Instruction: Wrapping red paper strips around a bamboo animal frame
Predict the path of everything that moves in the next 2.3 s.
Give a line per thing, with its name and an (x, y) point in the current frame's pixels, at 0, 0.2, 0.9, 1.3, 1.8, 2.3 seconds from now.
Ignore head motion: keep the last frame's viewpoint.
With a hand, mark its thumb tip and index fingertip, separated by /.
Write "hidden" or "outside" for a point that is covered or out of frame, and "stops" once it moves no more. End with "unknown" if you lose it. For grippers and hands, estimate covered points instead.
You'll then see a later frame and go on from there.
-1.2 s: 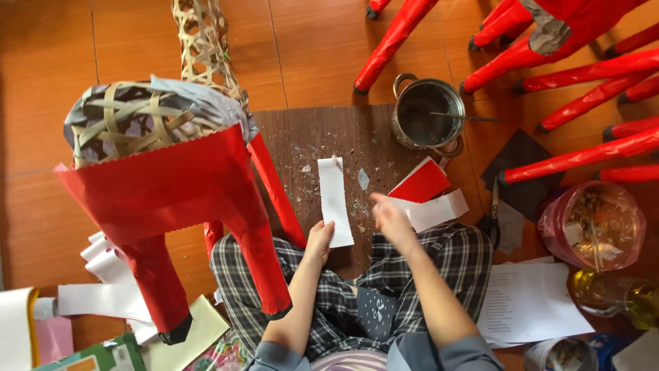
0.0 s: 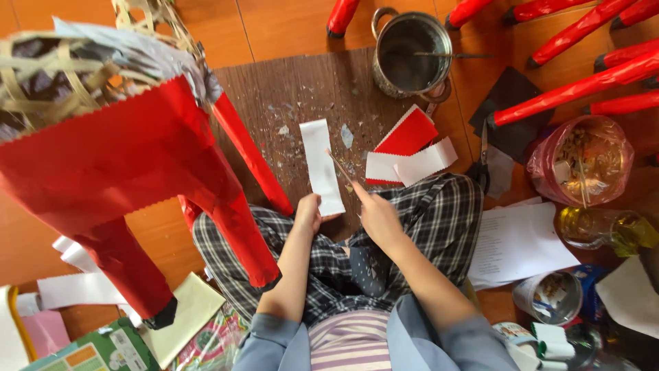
red paper strip with white back: (321, 167) (320, 169) (324, 172) (323, 175) (364, 210) (21, 187)
thin wooden glue brush: (341, 169) (321, 150) (326, 155) hidden hidden hidden
left hand: (325, 193)/(321, 193) (326, 198)/(322, 195) (319, 212)/(311, 191) (323, 216)/(326, 211) (362, 252)/(360, 248) outside
right hand: (367, 207)/(356, 182) (346, 184)/(334, 163) (347, 181)/(337, 167) (422, 113)/(406, 110) (358, 209)/(350, 192) (211, 123)/(208, 115)

